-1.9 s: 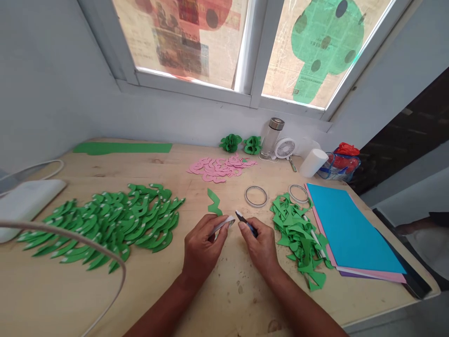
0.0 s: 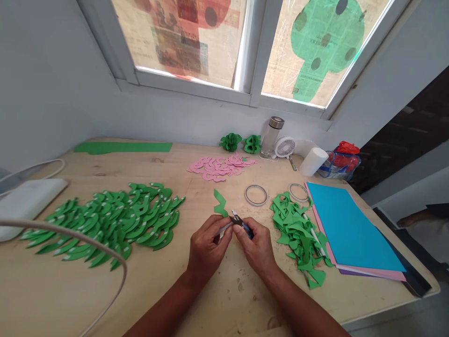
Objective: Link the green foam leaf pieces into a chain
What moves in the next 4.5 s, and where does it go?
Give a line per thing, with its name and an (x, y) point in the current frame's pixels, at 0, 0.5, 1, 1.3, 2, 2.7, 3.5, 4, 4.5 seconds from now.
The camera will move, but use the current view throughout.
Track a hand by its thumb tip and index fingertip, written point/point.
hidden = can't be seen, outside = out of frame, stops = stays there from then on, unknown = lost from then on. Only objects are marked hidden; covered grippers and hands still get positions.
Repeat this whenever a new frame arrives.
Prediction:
small thread snips: (241, 223) (267, 202) (270, 202) (263, 207) (247, 216) (244, 221) (242, 220) (251, 221) (249, 222)
wavy green foam leaf piece: (220, 203) (214, 189) (245, 199) (227, 199) (218, 195) (238, 200) (233, 198) (228, 201) (231, 204)
thin roll of white tape: (224, 230) (219, 213) (238, 214) (243, 219) stops
left hand: (232, 228)/(235, 223) (229, 210)/(230, 205) (257, 220)/(259, 216) (240, 212)/(245, 207) (231, 216)/(234, 212) (235, 218)/(238, 218) (232, 217)/(234, 219) (233, 219)/(235, 220) (235, 221)/(238, 221)
right hand: (236, 227)/(235, 231) (264, 209)/(261, 212) (267, 208)/(263, 210) (258, 212)/(256, 213) (244, 221)/(247, 216) (239, 224)/(245, 220) stops

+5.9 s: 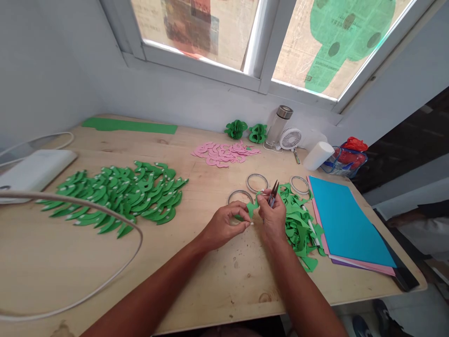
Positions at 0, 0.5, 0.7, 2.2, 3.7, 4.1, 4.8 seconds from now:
small thread snips: (274, 193) (266, 195) (266, 196) (259, 198) (255, 201) (255, 202) (253, 206)
wavy green foam leaf piece: (250, 208) (246, 215) (248, 214) (239, 218) (235, 219) (237, 219) (235, 226)
left hand: (249, 224)/(250, 227) (246, 219)/(247, 222) (246, 220)/(248, 223) (243, 213)/(243, 214) (238, 204)/(242, 210) (236, 201)/(242, 205) (238, 200)/(236, 202)
right hand: (259, 196)/(264, 192) (252, 200)/(257, 196) (252, 201)/(257, 195) (249, 202)/(249, 203) (246, 205)/(245, 205) (246, 204)/(247, 206) (244, 207)/(244, 210)

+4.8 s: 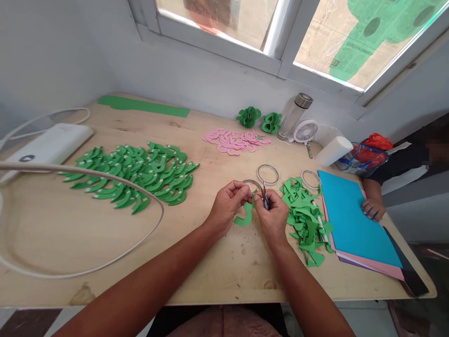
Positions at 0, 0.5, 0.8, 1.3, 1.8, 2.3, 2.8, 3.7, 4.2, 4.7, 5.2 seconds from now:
small thread snips: (265, 197) (269, 194) (273, 192) (274, 195) (271, 197) (266, 197) (264, 196) (264, 195) (265, 194) (270, 193) (278, 190)
wavy green foam leaf piece: (246, 214) (247, 211) (251, 209) (253, 208) (251, 207) (245, 211) (245, 207) (242, 207) (245, 204) (245, 207) (251, 206)
left hand: (252, 189)/(248, 191) (250, 190)/(255, 201) (256, 195)/(261, 195) (256, 196)/(262, 194) (253, 193)/(255, 193) (254, 193)/(250, 198) (251, 191)/(246, 199) (250, 190)/(245, 198) (253, 191)/(246, 199) (252, 189)/(249, 201) (255, 195)/(254, 199)
right hand: (256, 197)/(256, 199) (260, 196)/(258, 196) (263, 194)/(261, 195) (263, 195)/(263, 196) (263, 195)/(261, 198) (254, 199)/(252, 202) (252, 198)/(249, 201) (253, 197)/(248, 200) (254, 196)/(250, 199) (257, 195)/(257, 198) (265, 192)/(266, 195)

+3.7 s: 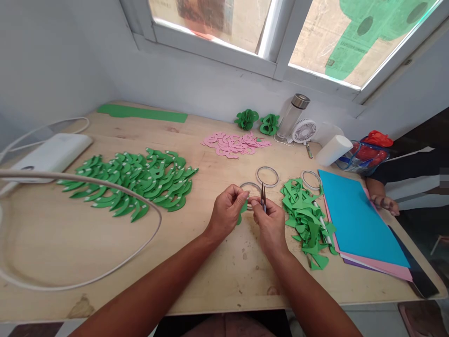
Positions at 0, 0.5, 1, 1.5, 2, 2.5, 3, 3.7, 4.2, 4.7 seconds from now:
small thread snips: (264, 198) (264, 196) (270, 195) (278, 192) (277, 194) (271, 192) (270, 193) (265, 198) stops
wavy green foam leaf piece: (242, 211) (244, 208) (245, 211) (250, 209) (251, 200) (248, 189) (252, 185) (249, 190) stops
left hand: (249, 194)/(245, 202) (252, 194)/(246, 202) (251, 192)/(248, 204) (254, 198)/(253, 202) (254, 199)/(253, 207) (249, 199)/(250, 199) (251, 202)/(254, 195) (250, 200)/(251, 188) (253, 202)/(249, 184) (252, 196)/(249, 202)
right hand: (252, 201)/(247, 203) (253, 199)/(250, 202) (257, 198)/(257, 201) (264, 194)/(266, 197) (266, 194)/(264, 196) (260, 194)/(257, 201) (258, 197)/(261, 204) (254, 199)/(256, 197) stops

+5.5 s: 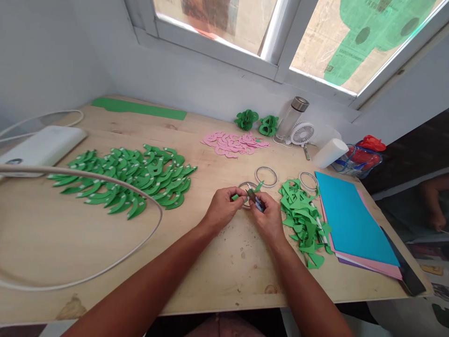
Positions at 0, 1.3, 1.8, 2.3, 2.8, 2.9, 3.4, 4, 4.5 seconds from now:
small thread snips: (255, 199) (255, 200) (255, 198) (260, 196) (261, 196) (262, 197) (268, 197) (260, 196) (254, 202)
wavy green foam leaf piece: (251, 192) (251, 193) (250, 192) (250, 190) (252, 191) (252, 192) (258, 193) (248, 178) (247, 176)
left hand: (248, 199)/(248, 202) (245, 201)/(248, 203) (243, 199)/(245, 199) (247, 197)/(246, 197) (251, 197)/(249, 199) (252, 198)/(250, 200) (252, 201)/(252, 201) (245, 191)/(243, 192) (241, 187)/(243, 184)
right hand: (251, 204)/(247, 201) (251, 204)/(248, 202) (249, 201)/(245, 199) (252, 197)/(249, 197) (254, 198)/(252, 199) (253, 198)/(252, 200) (258, 197)/(258, 200) (256, 198)/(249, 203) (249, 205)/(248, 201)

